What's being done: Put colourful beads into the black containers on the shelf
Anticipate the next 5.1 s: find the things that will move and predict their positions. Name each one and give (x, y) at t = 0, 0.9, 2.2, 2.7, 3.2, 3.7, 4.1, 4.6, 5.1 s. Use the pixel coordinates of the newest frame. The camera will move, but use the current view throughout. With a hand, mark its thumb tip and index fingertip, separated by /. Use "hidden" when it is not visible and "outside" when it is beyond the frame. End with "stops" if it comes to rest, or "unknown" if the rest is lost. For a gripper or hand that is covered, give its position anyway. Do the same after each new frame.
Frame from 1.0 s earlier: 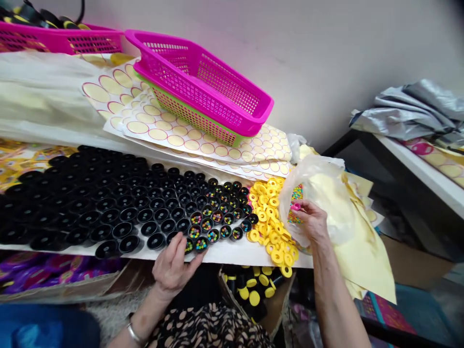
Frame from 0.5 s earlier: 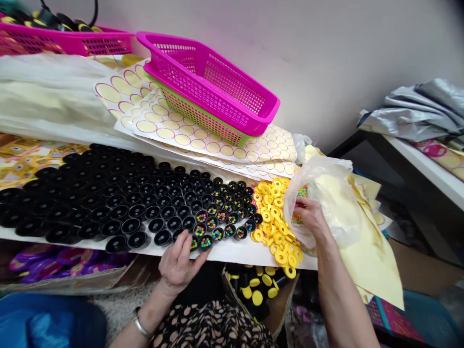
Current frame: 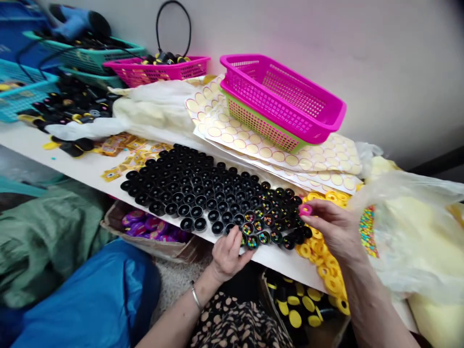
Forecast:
small pink scoop: (305, 210) (350, 217) (265, 187) (309, 210) (352, 232) (370, 226) (276, 181) (323, 204) (372, 227)
left hand: (252, 247)/(242, 234) (251, 246)/(241, 234) (251, 249)/(241, 235) (251, 249)/(241, 235) (250, 241)/(242, 230) (251, 237)/(244, 227) (248, 245)/(240, 233) stops
right hand: (305, 217)/(307, 205) (345, 214)/(344, 210) (264, 192)/(261, 188) (267, 185)/(264, 189) (354, 238)/(349, 237) (369, 233)/(372, 226) (274, 186)/(272, 184) (260, 179)/(256, 182) (364, 226)/(367, 223)

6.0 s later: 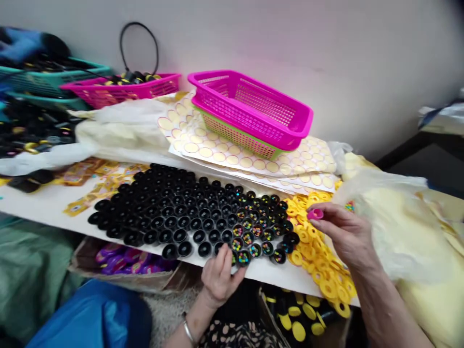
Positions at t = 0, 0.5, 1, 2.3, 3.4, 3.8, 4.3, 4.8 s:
small pink scoop: (315, 215) (366, 212) (342, 213) hidden (239, 192) (258, 193) (285, 193) (317, 194)
right hand: (309, 220)/(310, 211) (355, 212)/(361, 209) (337, 216)/(338, 212) (238, 195)/(236, 199) (238, 195)/(237, 196) (234, 194)/(236, 198) (248, 197)/(245, 199) (314, 196)/(316, 188)

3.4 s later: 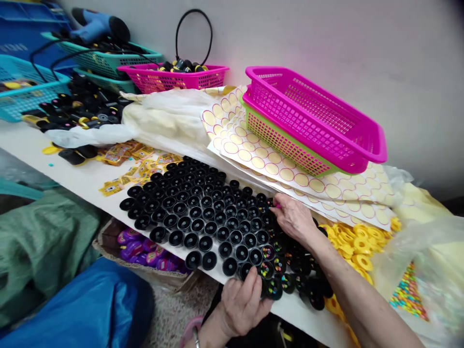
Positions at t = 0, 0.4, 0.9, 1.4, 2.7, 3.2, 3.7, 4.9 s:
small pink scoop: (277, 205) (301, 211) (340, 221) (391, 235) (384, 285) (414, 274) (431, 283) hidden
left hand: (267, 297)/(259, 281) (268, 296)/(260, 282) (269, 296)/(261, 282) (265, 288)/(259, 276) (270, 284)/(267, 274) (268, 277)/(266, 270) (270, 280)/(267, 272) (270, 303)/(255, 298)
right hand: (275, 208)/(273, 208) (271, 205)/(271, 210) (287, 213)/(282, 214) (387, 237)/(387, 226) (389, 292)/(384, 287) (406, 278)/(404, 272) (430, 290)/(432, 282) (263, 276)/(259, 279)

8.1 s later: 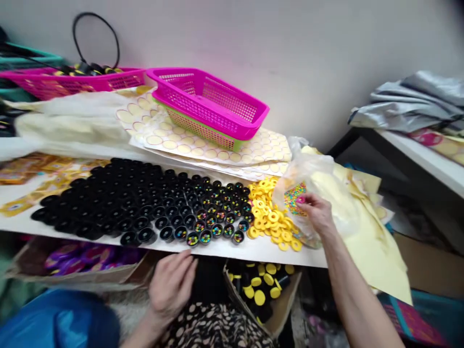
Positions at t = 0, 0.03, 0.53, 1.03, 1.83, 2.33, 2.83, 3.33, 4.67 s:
small pink scoop: (301, 200) (301, 199) (308, 201) (273, 207) (198, 219) (194, 219) (189, 220) (300, 201) (206, 204)
left hand: (195, 264)/(196, 257) (190, 263)/(190, 256) (161, 259)/(153, 251) (142, 261)/(124, 261) (145, 257)/(126, 248) stops

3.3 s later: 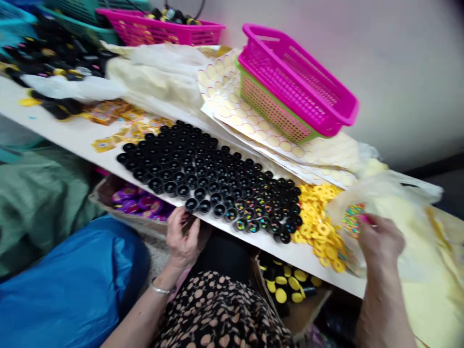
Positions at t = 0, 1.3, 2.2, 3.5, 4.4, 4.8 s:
small pink scoop: (364, 219) (264, 191) (358, 218) (245, 182) (354, 228) (355, 219)
right hand: (357, 216)/(357, 213) (264, 194)/(260, 192) (347, 216)/(346, 212) (245, 185)/(242, 187) (349, 227)/(346, 229) (351, 223)/(356, 216)

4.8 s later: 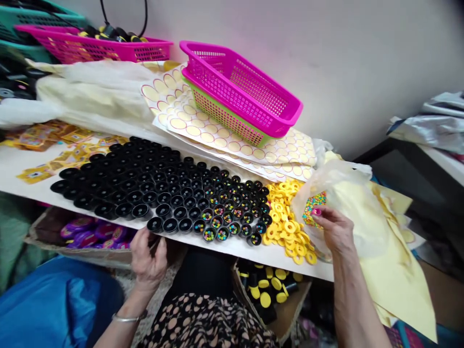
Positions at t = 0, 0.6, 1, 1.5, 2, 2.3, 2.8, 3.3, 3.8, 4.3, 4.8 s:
small pink scoop: (316, 212) (310, 205) (305, 200) (227, 186) (280, 188) (309, 221) (309, 210) (310, 208) (255, 212) (278, 209) (297, 207)
right hand: (313, 216)/(317, 209) (304, 216)/(303, 213) (302, 204)/(308, 196) (227, 187)/(226, 191) (277, 190)/(276, 185) (311, 223)/(310, 224) (304, 214)/(307, 208) (305, 211)/(304, 210) (253, 217)/(254, 208) (205, 214)/(202, 219) (293, 207)/(294, 198)

